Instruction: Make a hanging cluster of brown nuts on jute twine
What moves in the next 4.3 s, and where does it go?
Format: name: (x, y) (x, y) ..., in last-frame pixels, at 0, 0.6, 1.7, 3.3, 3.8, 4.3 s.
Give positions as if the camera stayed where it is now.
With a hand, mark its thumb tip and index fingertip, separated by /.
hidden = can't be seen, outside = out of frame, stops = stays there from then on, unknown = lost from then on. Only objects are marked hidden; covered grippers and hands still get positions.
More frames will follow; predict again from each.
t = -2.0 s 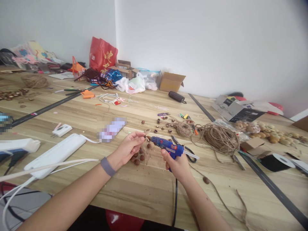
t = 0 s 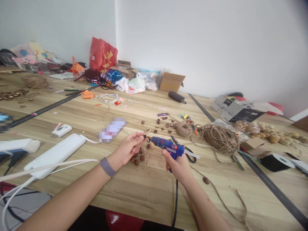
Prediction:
blue hot glue gun: (171, 148) (171, 147) (183, 139) hidden (220, 174) (220, 174)
cluster of brown nuts on jute twine: (141, 155) (141, 155) (141, 155) (141, 155) (135, 155) (133, 154)
small dark brown nut shell: (145, 137) (144, 137) (143, 134) (143, 134) (140, 133) (139, 133)
left hand: (146, 137)/(145, 136) (146, 137)/(145, 136) (144, 136)/(143, 134) (142, 135)/(143, 131) (140, 133)/(140, 130) (138, 133)/(139, 129)
right hand: (161, 148)/(162, 154) (161, 148)/(162, 154) (177, 136)/(177, 139) (197, 156)/(197, 157) (146, 149)/(141, 151) (142, 141)/(144, 142)

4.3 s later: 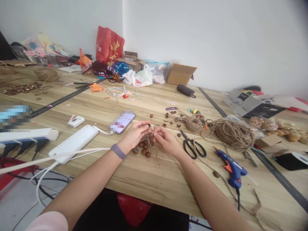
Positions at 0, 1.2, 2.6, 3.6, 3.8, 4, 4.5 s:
small dark brown nut shell: (149, 126) (152, 129) (153, 131) hidden hidden hidden hidden
left hand: (149, 127)/(149, 123) (151, 129)/(153, 126) (153, 131)/(155, 129) (152, 137)/(153, 133) stops

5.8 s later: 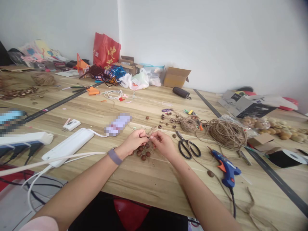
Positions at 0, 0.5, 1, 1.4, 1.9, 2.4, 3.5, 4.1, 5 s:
left hand: (148, 140)/(141, 137) (148, 141)/(141, 138) (148, 140)/(141, 138) (148, 141)/(141, 138) (149, 140)/(141, 137) (149, 140)/(141, 138) (147, 138)/(147, 134) stops

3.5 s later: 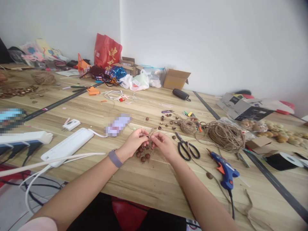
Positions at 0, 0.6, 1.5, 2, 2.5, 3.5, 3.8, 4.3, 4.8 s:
left hand: (147, 139)/(147, 135) (148, 136)/(149, 133) (149, 136)/(148, 135) (150, 136)/(148, 134) (149, 137)/(148, 135) (148, 137)/(148, 134) (152, 136)/(150, 132) (152, 136)/(149, 133) (145, 126)/(147, 129)
right hand: (149, 136)/(151, 139) (151, 135)/(153, 137) (150, 136)/(152, 138) (150, 136)/(151, 138) (149, 136)/(151, 139) (151, 135)/(152, 138) (155, 133)/(155, 133) (152, 137)/(150, 138) (155, 136)/(153, 141)

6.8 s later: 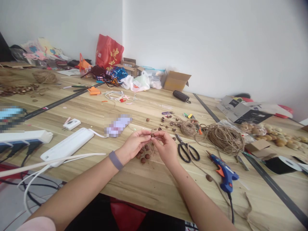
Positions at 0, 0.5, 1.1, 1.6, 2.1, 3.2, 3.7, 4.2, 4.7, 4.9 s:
left hand: (152, 137)/(149, 133) (151, 136)/(150, 132) (151, 135)/(148, 134) (149, 132)/(149, 131) (152, 136)/(149, 133) (153, 135)/(149, 133) (153, 136)/(150, 134) (152, 135)/(149, 134) (152, 138)/(148, 135) (153, 139)/(147, 135)

